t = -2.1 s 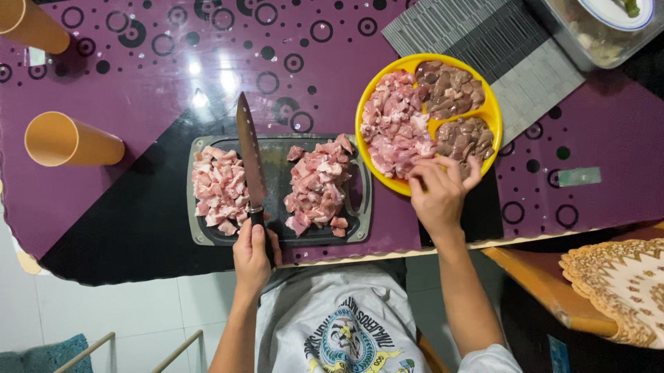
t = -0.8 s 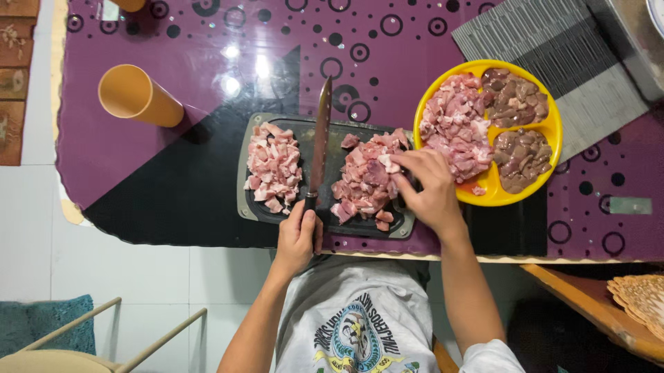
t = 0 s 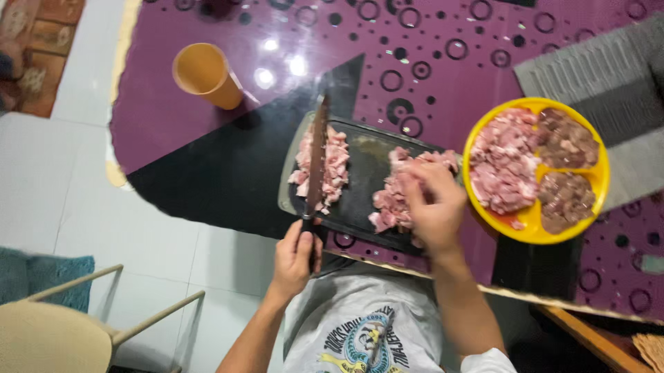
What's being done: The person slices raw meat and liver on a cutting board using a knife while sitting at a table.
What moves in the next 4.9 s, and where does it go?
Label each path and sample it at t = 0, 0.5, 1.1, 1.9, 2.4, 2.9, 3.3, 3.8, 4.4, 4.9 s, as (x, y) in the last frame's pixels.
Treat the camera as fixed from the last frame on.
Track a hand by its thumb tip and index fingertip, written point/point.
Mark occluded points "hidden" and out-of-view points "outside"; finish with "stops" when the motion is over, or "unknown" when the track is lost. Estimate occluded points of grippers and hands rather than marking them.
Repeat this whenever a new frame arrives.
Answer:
black-handled kitchen knife: (315, 176) (287, 182) (386, 188) (378, 152) (370, 144) (377, 139) (381, 139) (345, 153) (350, 193) (348, 186)
pink chunk of raw meat: (380, 221) (380, 221) (380, 221) (380, 221) (380, 221) (380, 221) (380, 221) (380, 221) (354, 202) (359, 180)
left hand: (308, 232)/(320, 222) (288, 240)/(301, 229) (365, 239)/(361, 218) (366, 204)/(362, 189) (364, 202)/(366, 189) (371, 198)/(373, 184) (375, 197)/(376, 181) (344, 214)/(343, 197) (334, 248)/(332, 230) (336, 239)/(333, 222)
right hand: (403, 181)/(403, 172) (348, 200)/(348, 183) (422, 192)/(433, 181) (523, 217)/(537, 209) (510, 211)/(524, 197) (521, 216)/(525, 199) (523, 210)/(523, 203) (406, 193)/(414, 181) (364, 214)/(367, 198) (368, 203)/(366, 190)

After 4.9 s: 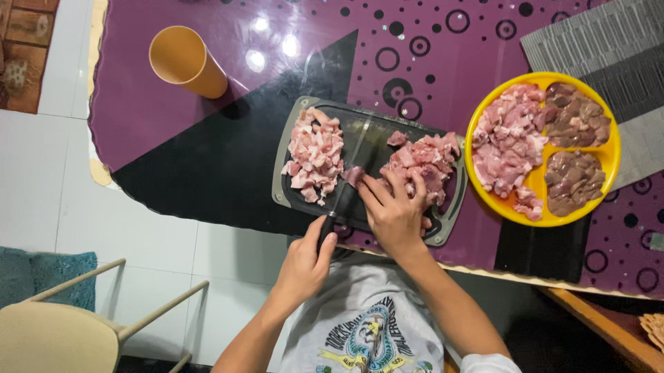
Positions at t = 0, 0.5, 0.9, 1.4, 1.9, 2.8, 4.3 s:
black-handled kitchen knife: (343, 181) (353, 185) (334, 220) (352, 180) (317, 199) (307, 189) (370, 173)
pink chunk of raw meat: (355, 176) (352, 183) (348, 179) (352, 162) (352, 162) (352, 162) hidden
left hand: (332, 237)/(329, 219) (333, 231)/(330, 219) (315, 267)/(308, 251) (333, 217)/(325, 218) (294, 252)/(299, 243) (292, 243)/(303, 237) (348, 223)/(359, 223)
right hand: (365, 198)/(362, 185) (362, 199)/(362, 192) (357, 197)/(356, 190) (356, 203)/(357, 199) (362, 200)/(370, 193) (401, 182)/(405, 175) (412, 228)/(428, 224)

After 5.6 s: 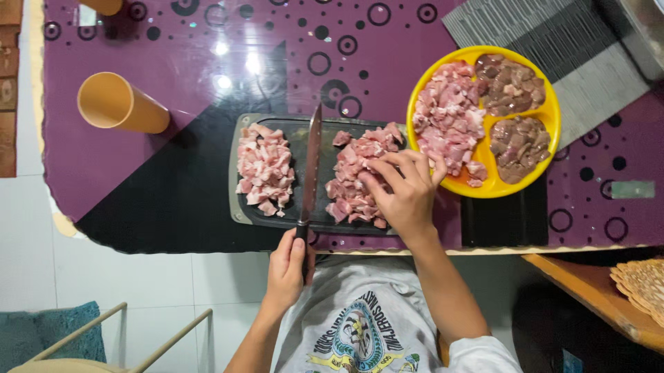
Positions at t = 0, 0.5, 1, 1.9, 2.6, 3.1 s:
black-handled kitchen knife: (309, 186) (350, 186) (350, 178) (388, 178) (348, 183) (274, 188)
small pink meat piece: (476, 170) (476, 170) (476, 170) (476, 170) (458, 172) (304, 184)
left hand: (300, 239)/(313, 235) (331, 242)/(338, 230) (331, 230)/(337, 219) (360, 234)/(371, 225) (331, 240)/(342, 229) (272, 250)/(284, 238)
right hand: (369, 171)/(375, 163) (373, 180)/(379, 165) (391, 170)/(396, 164) (476, 179)/(483, 161) (460, 178)/(464, 169) (315, 188)/(315, 177)

